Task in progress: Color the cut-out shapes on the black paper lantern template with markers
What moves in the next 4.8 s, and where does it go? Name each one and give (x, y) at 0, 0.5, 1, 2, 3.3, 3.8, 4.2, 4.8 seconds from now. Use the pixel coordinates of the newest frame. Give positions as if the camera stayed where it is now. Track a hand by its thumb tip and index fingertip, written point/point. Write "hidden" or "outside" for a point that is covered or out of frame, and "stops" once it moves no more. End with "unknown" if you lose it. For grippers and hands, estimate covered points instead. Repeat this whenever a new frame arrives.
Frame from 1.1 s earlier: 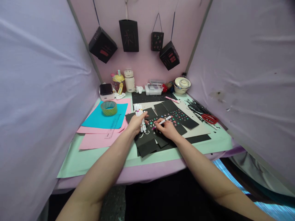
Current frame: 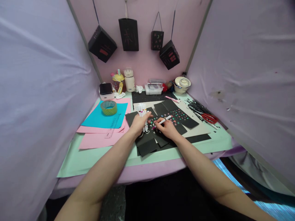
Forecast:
white marker with magenta tip: (162, 122) (162, 121) (162, 121) (162, 122) (163, 121) (170, 119) (183, 117) (173, 119)
left hand: (151, 112)/(151, 114) (155, 117)/(153, 119) (147, 110)/(145, 113) stops
right hand: (157, 124)/(157, 127) (157, 124)/(156, 126) (157, 123)/(156, 126) (156, 124)/(156, 127) (157, 123)/(157, 126) (163, 119)/(162, 123) (177, 114)/(174, 115) (168, 120)/(166, 122)

